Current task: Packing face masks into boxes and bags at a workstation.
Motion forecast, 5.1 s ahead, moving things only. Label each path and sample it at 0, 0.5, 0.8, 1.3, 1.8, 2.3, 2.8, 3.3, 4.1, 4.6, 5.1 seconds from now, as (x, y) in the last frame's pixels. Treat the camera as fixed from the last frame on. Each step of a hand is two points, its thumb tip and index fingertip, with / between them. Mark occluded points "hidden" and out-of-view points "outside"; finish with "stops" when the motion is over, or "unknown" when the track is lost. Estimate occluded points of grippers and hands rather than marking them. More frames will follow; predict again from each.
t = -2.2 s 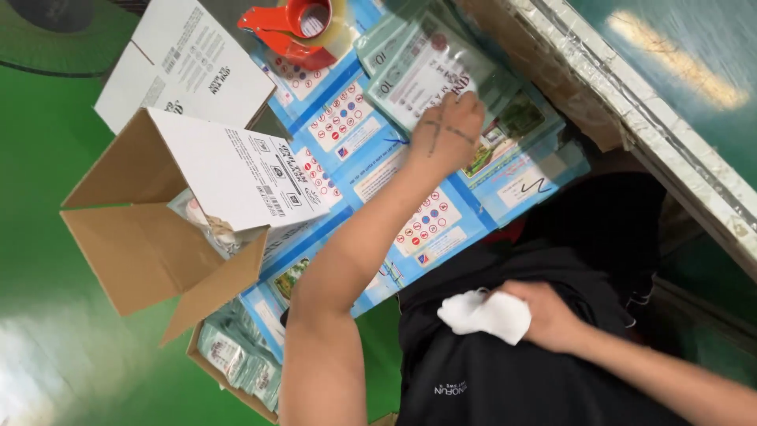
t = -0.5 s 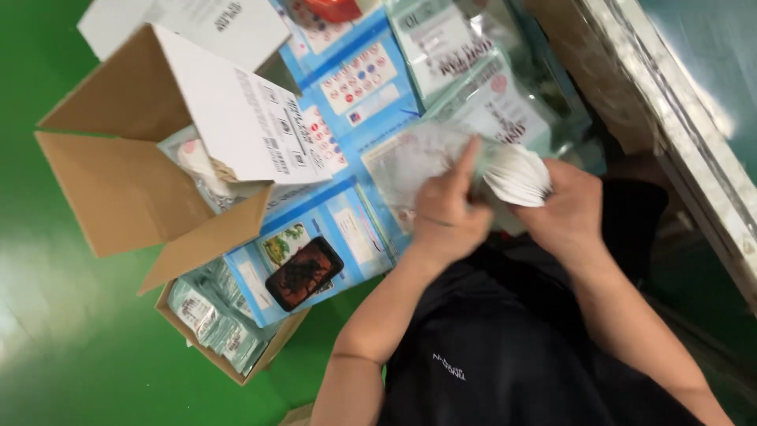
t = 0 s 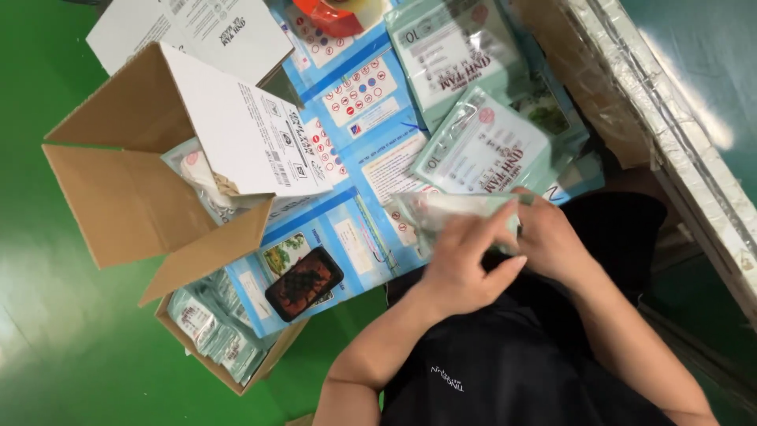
stack of white face masks: hidden hidden hidden hidden hidden hidden hidden outside (471, 184) (502, 172) (527, 207)
green zip mask pouch: (455, 219) (478, 237) (465, 219) (455, 228) (375, 122) (331, 96) (346, 96) stops
green zip mask pouch: (485, 148) (485, 148) (485, 148) (485, 148) (480, 172) (437, 17) (455, 32) stops
left hand: (518, 260)/(521, 195) (502, 233)/(486, 192) (454, 188)/(450, 170) (468, 206)/(451, 205) (361, 83)/(325, 60) (407, 104)/(388, 62) (480, 117)/(463, 54) outside (456, 232)/(428, 161) (479, 207)/(491, 131) (524, 213)/(540, 127)
right hand: (498, 234)/(498, 212) (501, 228)/(492, 219) (507, 209)/(507, 189) (472, 220)/(480, 215) (521, 175)/(547, 129) (475, 17)/outside (543, 228)/(542, 218) (533, 269)/(534, 257) (487, 200)/(484, 186) (503, 207)/(518, 152) (534, 214)/(527, 194)

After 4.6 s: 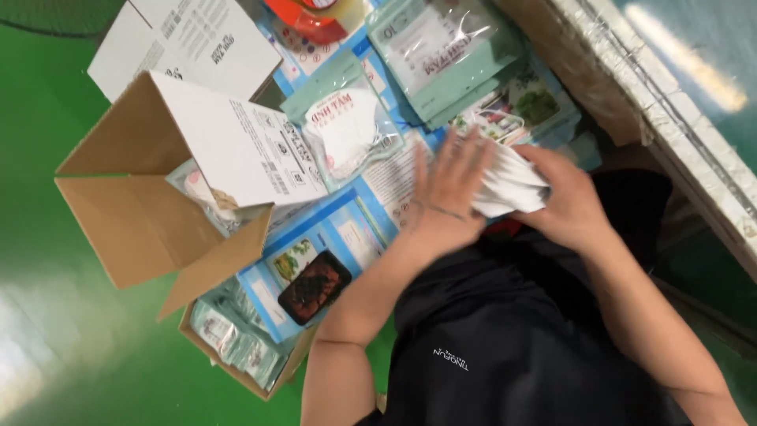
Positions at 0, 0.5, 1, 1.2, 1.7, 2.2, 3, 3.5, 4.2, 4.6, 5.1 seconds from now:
stack of white face masks: (503, 178) (529, 210) (510, 291) (507, 270) (533, 187) (549, 215) (536, 208) hidden hidden hidden hidden
green zip mask pouch: (440, 50) (440, 50) (440, 40) (423, 37) (462, 203) (468, 166) (481, 197) (498, 260) (489, 249) (484, 254) (471, 238)
left hand: (483, 212)/(488, 139) (525, 217)/(532, 134) (466, 100)/(473, 80) (451, 81)/(453, 67) (491, 209)/(483, 182) (503, 202)/(498, 162) (530, 230)/(530, 170) (521, 248)/(511, 204) (492, 256)/(477, 248) (477, 247)/(462, 252) (464, 249)/(435, 193)
right hand: (506, 211)/(516, 157) (538, 215)/(529, 197) (517, 306)/(505, 287) (521, 281)/(513, 267) (515, 209)/(525, 179) (552, 217)/(562, 198) (536, 233)/(538, 219) (525, 255)/(512, 231) (523, 251)/(527, 250) (512, 264)/(521, 258) (509, 228)/(509, 213)

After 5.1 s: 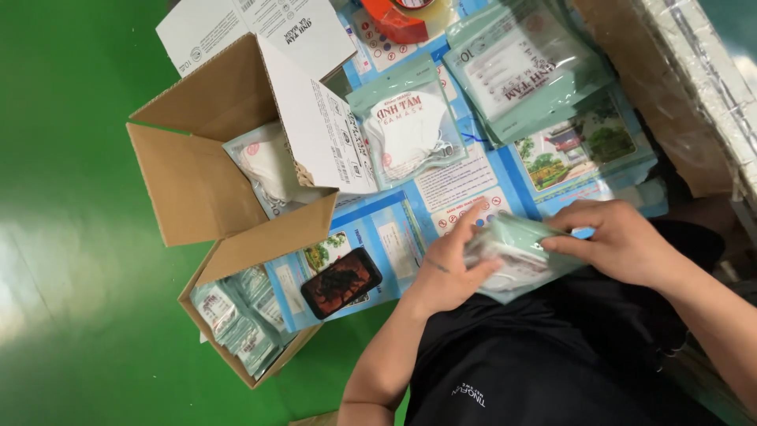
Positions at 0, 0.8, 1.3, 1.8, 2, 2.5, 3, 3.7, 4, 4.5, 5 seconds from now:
stack of white face masks: hidden hidden hidden hidden outside (537, 197) (570, 215) (481, 330) (599, 226) (604, 258) (636, 234)
green zip mask pouch: (518, 254) (397, 108) (403, 113) stops
green zip mask pouch: hidden hidden hidden hidden hidden (516, 62) (516, 62) (491, 46) (514, 91) (548, 186) (529, 206)
left hand: (500, 263)/(481, 200) (453, 112)/(434, 72) unknown
right hand: (549, 250)/(551, 234) (581, 314)/(582, 301) (575, 290)/(581, 278) (581, 287)/(586, 279) (590, 283)/(598, 270) (541, 213)/(545, 190) (558, 226)/(569, 183) (504, 340)/(490, 321) (567, 266)/(572, 240) (590, 281)/(609, 248) (630, 244)/(652, 223)

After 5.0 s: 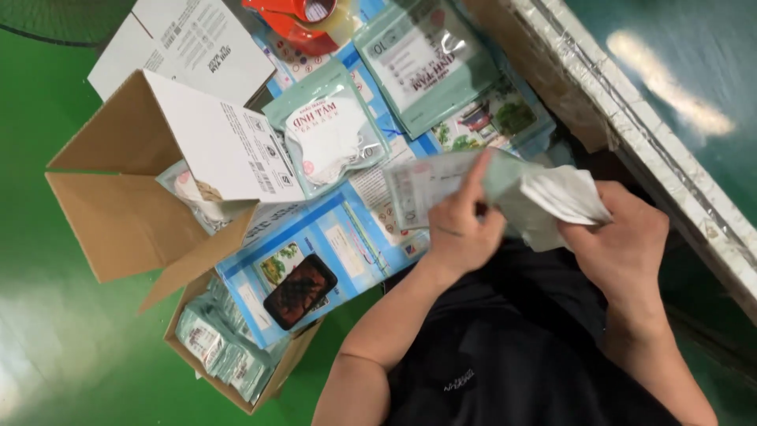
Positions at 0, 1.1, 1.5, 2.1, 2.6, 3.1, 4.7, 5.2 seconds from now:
green zip mask pouch: (455, 189) (496, 243) (474, 237) (500, 250) (506, 272) (483, 254) (302, 125) (302, 125)
left hand: (495, 208)/(485, 150) (514, 246)/(498, 212) (466, 220)/(463, 221) (486, 237)/(472, 244) (515, 278)/(501, 271) (489, 254)/(476, 257) (443, 249)/(440, 224) outside
right hand: (558, 209)/(573, 186) (545, 254)/(536, 243) (528, 244)/(521, 202) (543, 268)/(550, 272) (517, 280)/(520, 274) (524, 267)/(532, 255) (550, 296)/(549, 270) (527, 300)/(528, 275)

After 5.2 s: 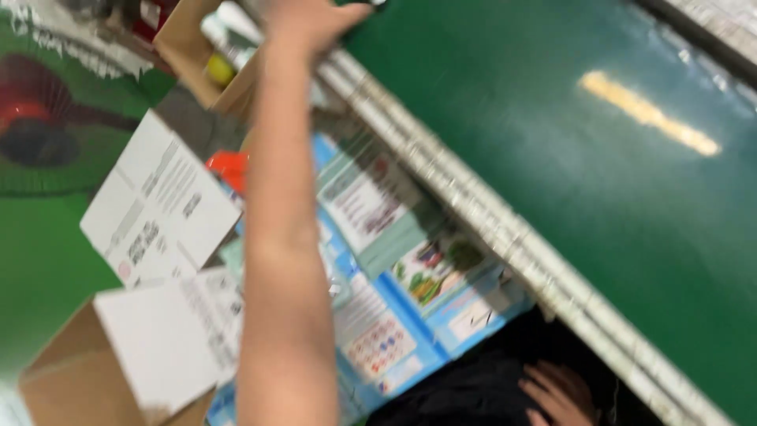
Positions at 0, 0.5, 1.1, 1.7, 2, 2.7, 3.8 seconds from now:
stack of white face masks: hidden hidden (424, 315) (465, 327) (474, 321) (523, 374) (508, 343)
green zip mask pouch: hidden hidden (362, 218) (362, 218) (362, 218) (384, 217) (404, 310)
right hand: (531, 404)/(525, 376) (522, 399)/(518, 377) (449, 337)/(445, 312) (468, 336)/(457, 308) (481, 332)/(474, 316) (537, 386)/(532, 371) (516, 354)/(526, 329)

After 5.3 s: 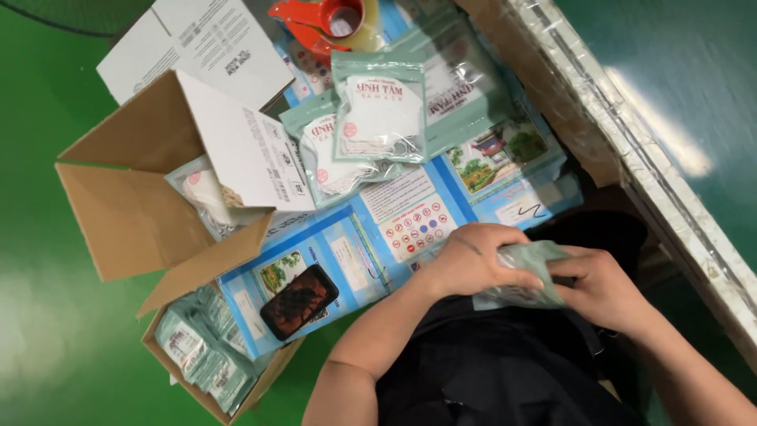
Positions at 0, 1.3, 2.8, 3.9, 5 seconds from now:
green zip mask pouch: (523, 275) (467, 249) (400, 195) (18, 264) (174, 178)
left hand: (536, 276)/(529, 228) (464, 243)/(459, 239) (424, 249)/(388, 198) (27, 338)/(33, 266) (235, 207)/(222, 154)
right hand: (547, 287)/(539, 273) (512, 265)/(505, 236) (445, 219)/(456, 134) (431, 274)/(408, 219) (472, 299)/(466, 285)

